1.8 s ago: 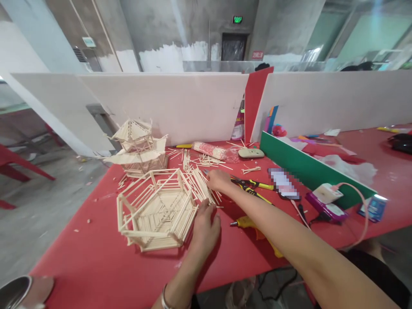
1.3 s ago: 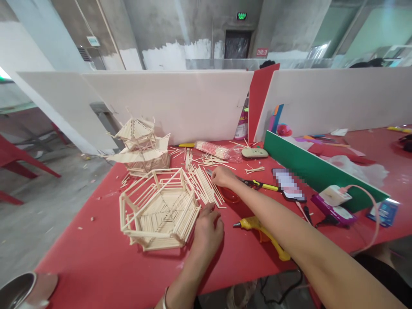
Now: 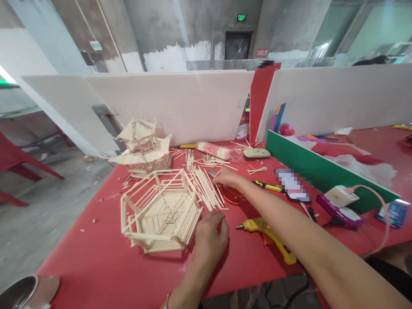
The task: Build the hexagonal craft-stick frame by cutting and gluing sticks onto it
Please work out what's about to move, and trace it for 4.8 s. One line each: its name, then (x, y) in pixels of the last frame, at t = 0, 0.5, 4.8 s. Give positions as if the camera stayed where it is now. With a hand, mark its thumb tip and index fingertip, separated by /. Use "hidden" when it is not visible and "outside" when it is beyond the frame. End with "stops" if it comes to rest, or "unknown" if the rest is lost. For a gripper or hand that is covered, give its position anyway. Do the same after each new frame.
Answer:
left hand: (221, 222)/(228, 223) (219, 220)/(227, 222) (153, 174)/(151, 174)
right hand: (214, 184)/(215, 185) (208, 181)/(212, 177) (155, 210)/(161, 214)

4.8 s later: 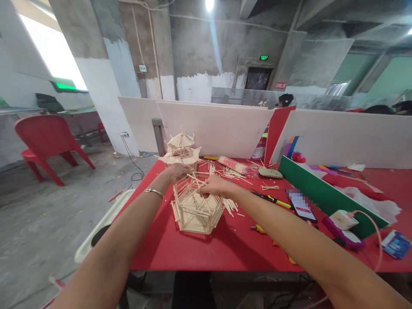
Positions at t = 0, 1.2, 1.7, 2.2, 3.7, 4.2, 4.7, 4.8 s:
thin wooden stick: (196, 179) (196, 179) (197, 179) (197, 178) (197, 178) (201, 174) (236, 213) (244, 227)
right hand: (200, 194)/(203, 197) (199, 193)/(203, 196) (200, 193)/(203, 196) (201, 194)/(203, 196) (200, 192)/(206, 194) (204, 187)/(207, 192) (251, 217)/(246, 223) (261, 229)/(254, 233)

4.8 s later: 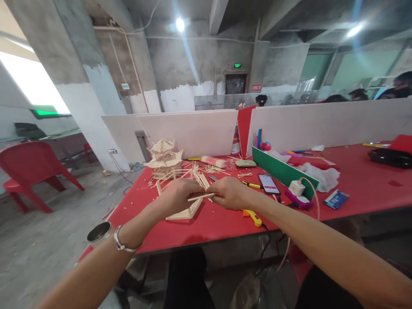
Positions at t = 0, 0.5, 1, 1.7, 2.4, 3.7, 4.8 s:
black and yellow pliers: (250, 185) (250, 185) (256, 188) (248, 172) (227, 217) (226, 216) (245, 185)
thin wooden stick: (201, 197) (213, 198) (213, 190) (218, 174) (220, 182) (220, 186) (219, 183)
left hand: (205, 197)/(208, 199) (206, 209)/(206, 211) (208, 201)/(209, 205) (217, 185)/(214, 188) (214, 195)/(213, 198) (210, 199)/(211, 209) (212, 195)/(213, 203)
right hand: (213, 196)/(210, 201) (223, 183)/(226, 184) (225, 185)/(227, 179) (253, 177)/(251, 176) (238, 234)/(230, 207) (234, 236)/(226, 207) (247, 191)/(249, 187)

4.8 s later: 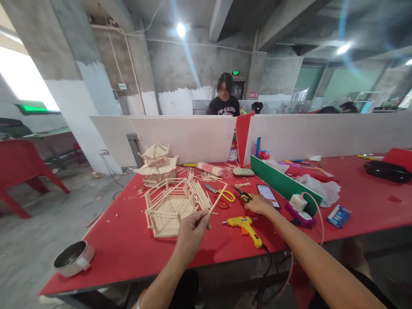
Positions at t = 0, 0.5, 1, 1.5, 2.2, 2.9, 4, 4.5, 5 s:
thin wooden stick: (218, 199) (210, 216) (186, 196) (168, 181) (172, 180) hidden hidden hidden hidden
left hand: (210, 214)/(211, 223) (207, 219)/(209, 227) (189, 213)/(192, 220) (167, 184)/(166, 185) (168, 181)/(171, 181) (174, 187)/(162, 191) (175, 190)/(163, 194) (176, 189)/(167, 195) (169, 177)/(161, 185)
right hand: (248, 205)/(250, 201) (217, 213)/(211, 212) (206, 207)/(204, 211) (171, 193)/(174, 197) (172, 201)/(174, 203) stops

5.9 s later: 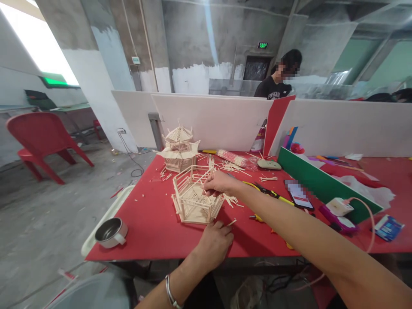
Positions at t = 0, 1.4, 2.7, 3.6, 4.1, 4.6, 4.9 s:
left hand: (231, 241)/(231, 241) (229, 241)/(235, 237) (229, 241)/(233, 235) (216, 232)/(223, 231) (203, 190)/(204, 187) (206, 192)/(206, 190) (207, 193)/(209, 191)

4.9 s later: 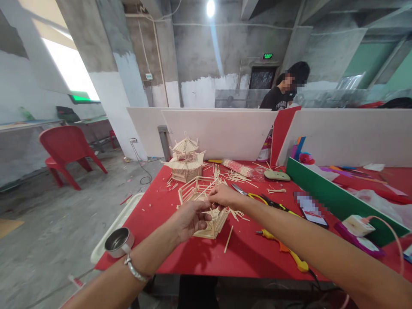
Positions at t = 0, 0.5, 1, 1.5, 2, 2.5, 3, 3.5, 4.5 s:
thin wooden stick: hidden (215, 187) (230, 204) hidden hidden hidden hidden hidden hidden
right hand: (208, 203)/(209, 205) (215, 194)/(218, 198) (234, 205)/(231, 209) (219, 196)/(206, 195) (219, 200)/(204, 202) stops

